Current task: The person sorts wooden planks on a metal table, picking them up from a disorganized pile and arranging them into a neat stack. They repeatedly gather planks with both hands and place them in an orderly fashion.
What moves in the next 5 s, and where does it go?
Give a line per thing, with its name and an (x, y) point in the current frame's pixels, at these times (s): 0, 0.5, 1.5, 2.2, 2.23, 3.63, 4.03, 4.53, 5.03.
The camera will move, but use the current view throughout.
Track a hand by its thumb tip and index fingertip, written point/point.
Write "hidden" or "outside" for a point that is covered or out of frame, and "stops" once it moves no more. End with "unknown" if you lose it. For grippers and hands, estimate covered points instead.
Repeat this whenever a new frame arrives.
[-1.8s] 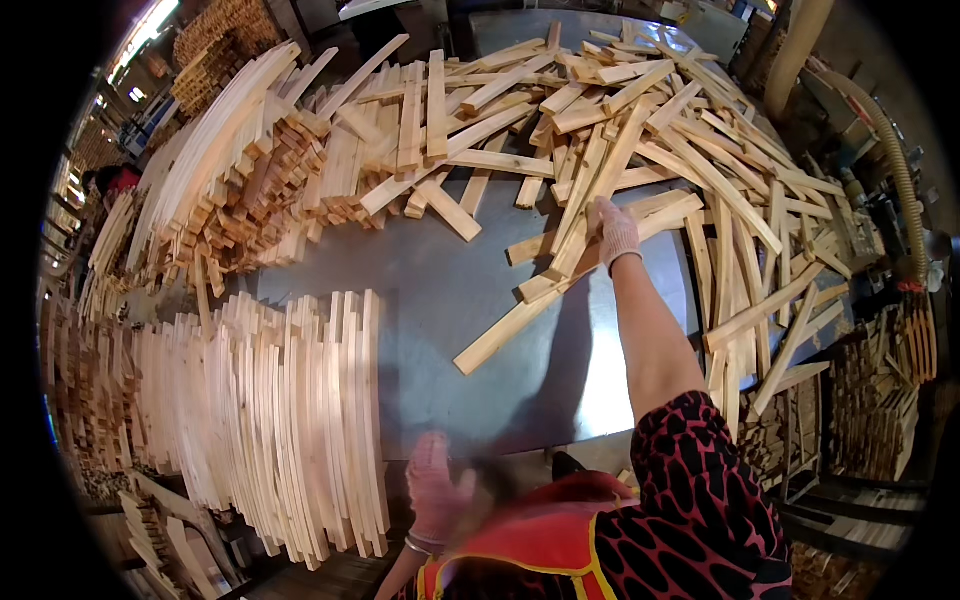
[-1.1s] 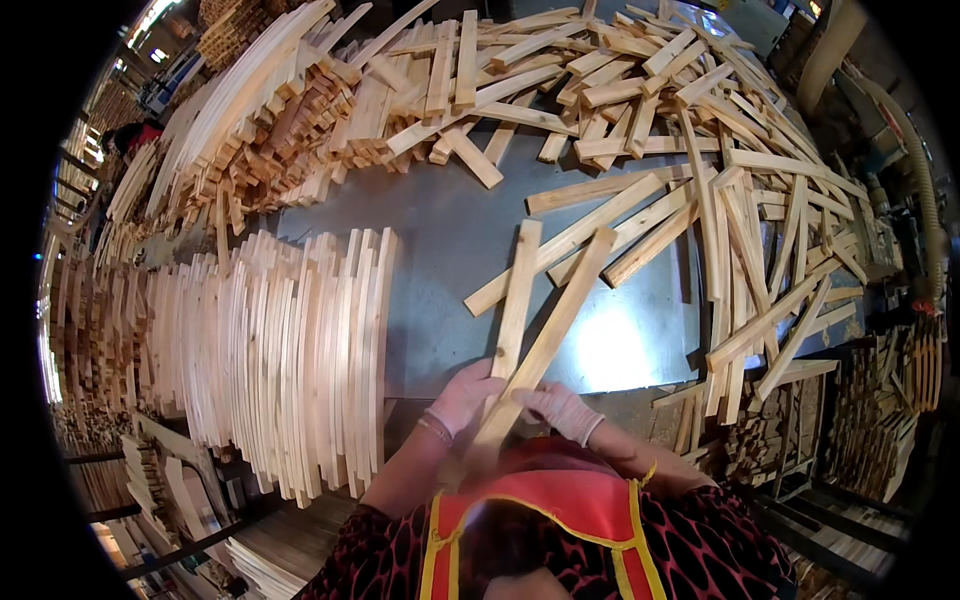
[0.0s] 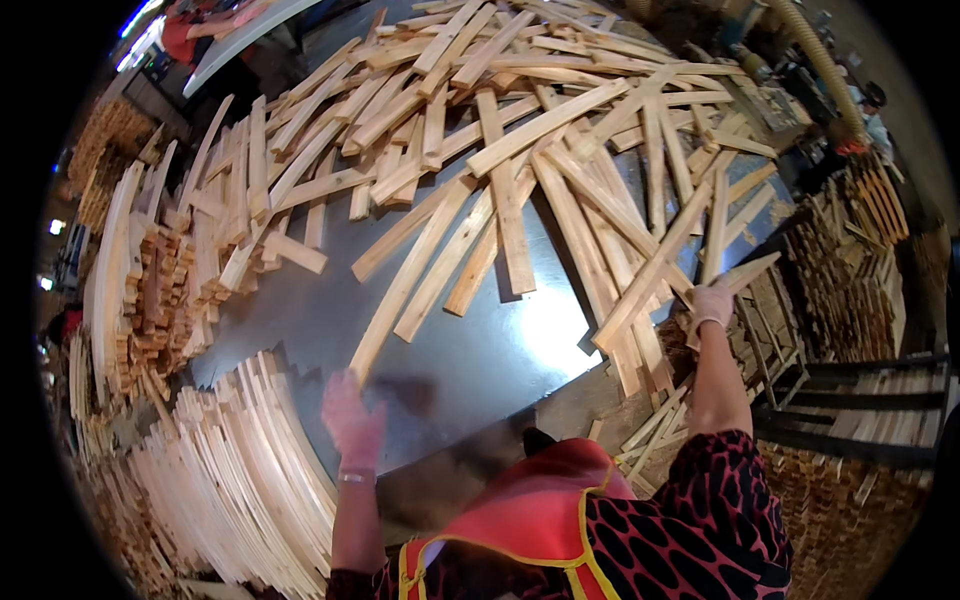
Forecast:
pale wooden plank: (410, 274) (417, 284) (315, 428) (317, 439) (317, 439) hidden hidden hidden hidden
pale wooden plank: (715, 225) (662, 167) (325, 424) (326, 436) (326, 436) hidden hidden hidden hidden
pale wooden plank: (581, 255) (581, 255) (581, 255) (393, 332) (385, 337) (337, 433) (337, 433) hidden hidden
pale wooden plank: (447, 262) (447, 262) (447, 262) (447, 262) (447, 262) (447, 262) (435, 347) (343, 430) (333, 428)
pale wooden plank: hidden (503, 139) (503, 139) (503, 139) (503, 139) (535, 157) (455, 315) (360, 424) (345, 420)
left hand: (380, 406)/(349, 372) (403, 389)/(380, 353) (356, 457)/(316, 445) (453, 393)/(420, 371) (440, 399)/(409, 378) (442, 383)/(410, 349) (472, 447)/(471, 414) (440, 501)/(394, 483) (390, 485)/(355, 465)
right hand: (697, 287)/(713, 284) (647, 257)/(677, 233) (377, 400)/(382, 379) (432, 301)/(455, 252) (437, 280)/(464, 235) (511, 189)/(536, 164) (466, 397)/(479, 343) (382, 445)/(389, 397) (378, 366)/(379, 341)

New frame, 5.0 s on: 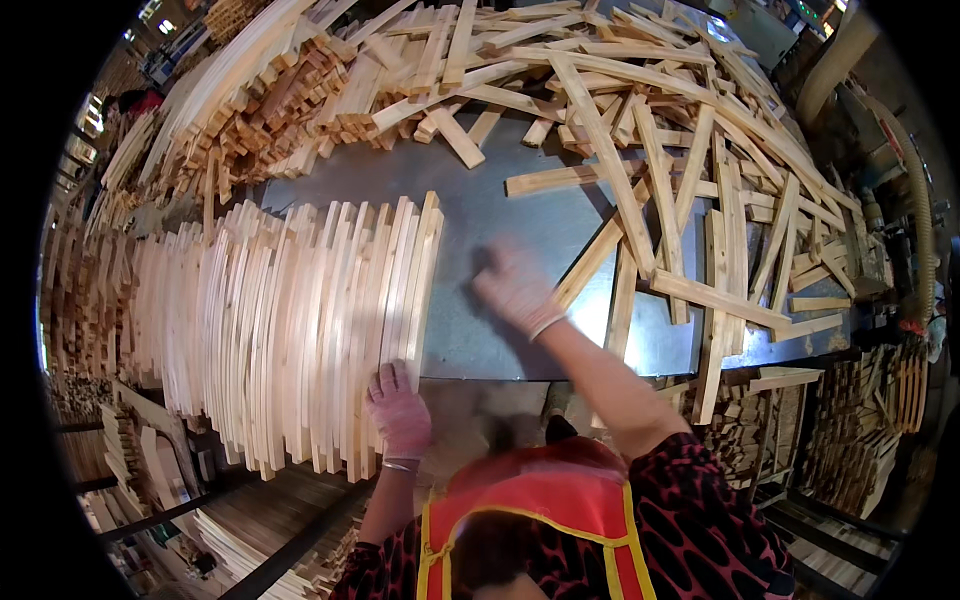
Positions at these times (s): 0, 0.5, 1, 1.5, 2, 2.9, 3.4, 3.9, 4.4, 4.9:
pale wooden plank: (605, 157) (564, 232) (456, 286) (442, 312) (437, 322) (437, 322) hidden hidden hidden hidden
pale wooden plank: (660, 195) (663, 182) (615, 142) (613, 102) (628, 194) (628, 194) (629, 192) (539, 289) (451, 313) (443, 323)
wooden plank with dark edge: (600, 247) (600, 247) (600, 247) (600, 247) (600, 247) (517, 319) (446, 317) (442, 316) hidden hidden
pale wooden plank: hidden hidden hidden hidden (725, 276) (713, 220) (713, 220) (666, 257) (463, 314) (455, 325)
long wooden plank: (621, 307) (621, 307) (621, 307) (621, 307) (621, 307) (621, 307) (621, 307) (621, 307) (621, 307) (528, 320)
left hand: (417, 394)/(396, 357) (520, 346)/(526, 324) (452, 414)/(431, 382) (424, 420)/(403, 385) (536, 339)/(521, 294) (527, 449)/(509, 416) (482, 439)/(450, 397) (511, 366)/(490, 332) (473, 382)/(449, 349) (509, 398)/(483, 353)
right hand: (492, 274)/(504, 253) (610, 235)/(631, 216) (610, 249)/(639, 215) (627, 179)/(627, 157) (678, 338)/(710, 312) (504, 350)/(534, 315) (584, 260)/(608, 240) (647, 268)/(669, 250) (462, 354)/(469, 331) (544, 356)/(557, 328)

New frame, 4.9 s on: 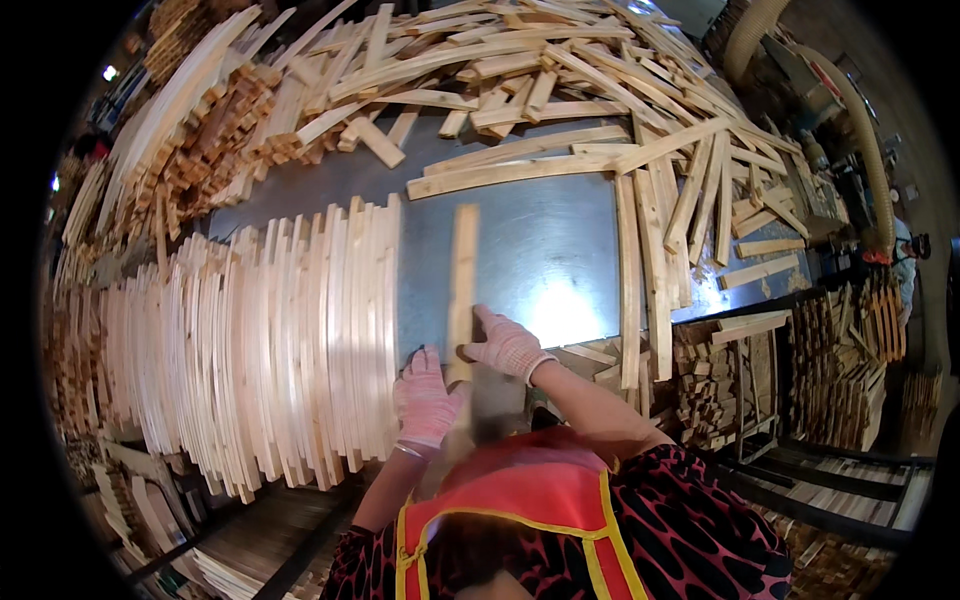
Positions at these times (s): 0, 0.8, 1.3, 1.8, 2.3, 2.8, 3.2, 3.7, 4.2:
long wooden plank: (462, 307) (412, 330) (415, 315) (404, 310) (396, 305) hidden hidden hidden hidden
pale wooden plank: (629, 277) (542, 259) (430, 305) (416, 312) (406, 296) (421, 280) hidden hidden hidden
long wooden plank: (672, 145) (672, 145) (520, 196) (490, 314) (479, 308) (415, 309) (415, 303) (415, 303) hidden
pale wooden plank: hidden hidden hidden hidden (627, 167) (627, 167) (627, 167) (588, 254) (536, 272)
pale wooden plank: hidden hidden hidden hidden hidden (694, 92) (694, 92) (694, 92) (551, 204)
left hand: (456, 386)/(423, 345) (521, 358)/(492, 338) (434, 376)/(412, 346) (424, 401)/(404, 365) (417, 396)/(404, 364) (426, 386)/(396, 356) (420, 377)/(394, 342) (446, 379)/(415, 336) (498, 377)/(485, 349)
right hand: (480, 337)/(490, 309) (548, 307)/(549, 282) (508, 215)/(511, 206) (497, 353)/(497, 324) (484, 357)/(491, 318) (445, 337)/(429, 297) (538, 217)/(553, 207) (566, 280)/(591, 259) (551, 197)/(552, 202)

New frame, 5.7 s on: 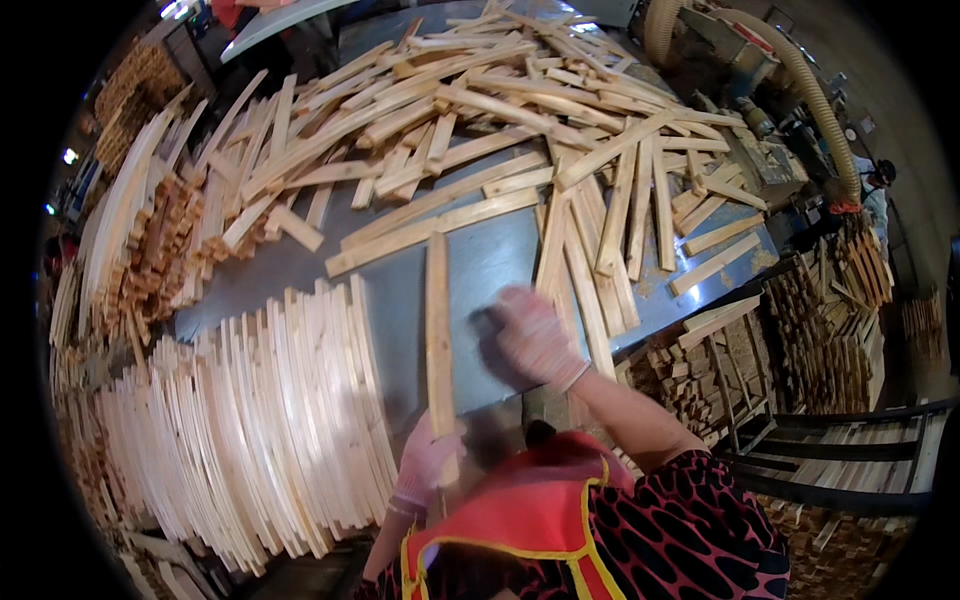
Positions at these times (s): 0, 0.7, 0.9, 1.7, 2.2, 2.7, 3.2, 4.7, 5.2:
tan wooden plank: (439, 352) (519, 239) (525, 225) (460, 287) (378, 375) (379, 382) hidden hidden hidden
pale wooden plank: (585, 292) (560, 232) (534, 229) (469, 280) (391, 376) (394, 384) (394, 384) hidden hidden
pale wooden plank: hidden hidden (544, 265) (544, 265) (544, 265) (488, 359) (443, 379) (414, 394) hidden
pale wooden plank: hidden hidden hidden (523, 142) (523, 142) (523, 142) (450, 236) hidden hidden
pair of short wooden planks: hidden hidden hidden hidden hidden (535, 240) (535, 240) (518, 332) (436, 359)
left hand: (458, 435)/(454, 410) (531, 346)/(509, 316) (526, 329)/(498, 299) (486, 393)/(462, 368) (431, 441)/(393, 417) (498, 430)/(454, 399) (467, 442)/(445, 419) (522, 432)/(502, 399) (475, 445)/(443, 427)
right hand: (521, 325)/(514, 303) (558, 326)/(567, 304) (548, 333)/(556, 297) (577, 284)/(578, 274) (440, 386)/(423, 359) (487, 299)/(474, 280) (503, 285)/(503, 265) (529, 354)/(544, 326) (446, 393)/(456, 360)

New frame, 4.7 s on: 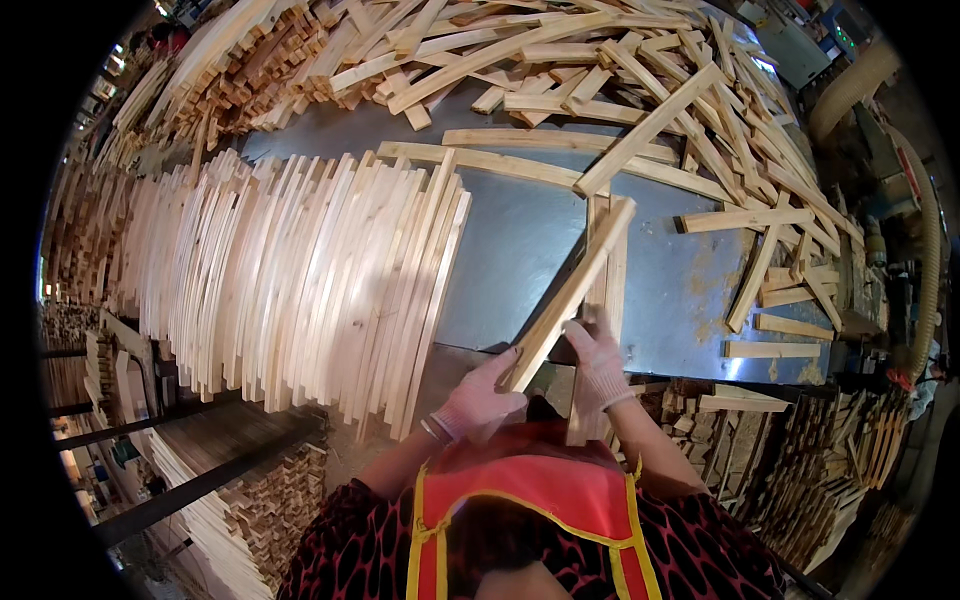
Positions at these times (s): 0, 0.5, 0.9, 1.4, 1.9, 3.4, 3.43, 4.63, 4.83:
pair of short wooden planks: (567, 300) (476, 285) (466, 269) (462, 267) hidden hidden hidden hidden hidden
pale wooden plank: (648, 129) (648, 129) (643, 120) (539, 247) (451, 286) hidden hidden hidden hidden
long wooden plank: (588, 322) (588, 322) (588, 322) (588, 322) (589, 324) (488, 309) (490, 308) hidden hidden
long wooden plank: (612, 307) (612, 307) (612, 307) (612, 307) (612, 307) (622, 318) (625, 318) (588, 273) (553, 282)
pale wooden plank: hidden hidden hidden hidden hidden (714, 247) (714, 247) (680, 260) (692, 240)
left hand: (520, 396)/(518, 355) (469, 385)/(448, 352) (456, 351)/(441, 313) (467, 352)/(445, 307) (470, 342)/(464, 307) (489, 348)/(480, 306) (490, 347)/(483, 306) (548, 374)/(543, 346) (522, 386)/(517, 351)
right hand: (566, 327)/(593, 308) (469, 323)/(494, 296) (614, 155)/(635, 157) (516, 320)/(520, 303) (593, 295)/(609, 257) (607, 303)/(624, 291) (614, 304)/(632, 293) (703, 261)/(692, 241) (706, 254)/(707, 212)

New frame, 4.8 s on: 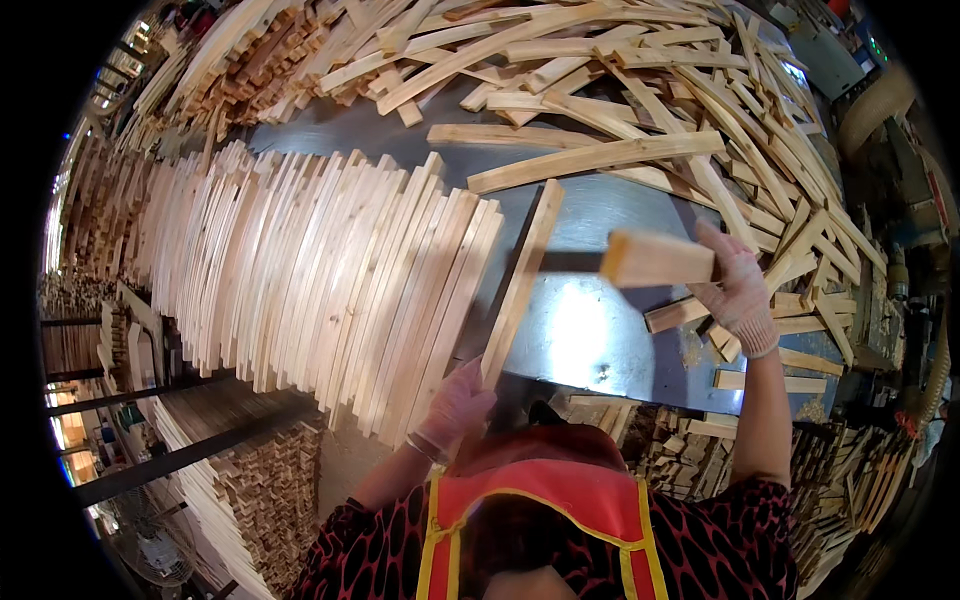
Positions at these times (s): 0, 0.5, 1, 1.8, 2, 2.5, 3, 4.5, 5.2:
long wooden plank: (518, 292) (494, 301) (488, 263) hidden hidden hidden hidden hidden hidden
pale wooden plank: (667, 261) (560, 347) (460, 285) (305, 283) (242, 266) (229, 273) hidden hidden hidden
pale wooden plank: (693, 307) (693, 307) (693, 307) (556, 174) (636, 173) (545, 322) (507, 317) hidden hidden
bundle of aligned wooden planks: hidden hidden hidden (403, 319) (403, 319) (403, 319) (418, 326) (440, 312) (405, 305)
left hand: (487, 393)/(486, 357) (477, 383)/(474, 361) (468, 340)/(470, 312) (331, 310)/(311, 287) (249, 291)/(243, 276) (227, 311)/(221, 298) (334, 406)/(353, 402) (376, 306)/(385, 269) (311, 374)/(322, 372)
right hand: (693, 275)/(698, 228) (582, 309)/(582, 317) (484, 333)/(471, 322) (534, 165)/(545, 133) (605, 173)/(628, 147) (509, 392)/(534, 362) (516, 293)/(535, 269) (515, 335)/(533, 308) (494, 333)/(512, 303)

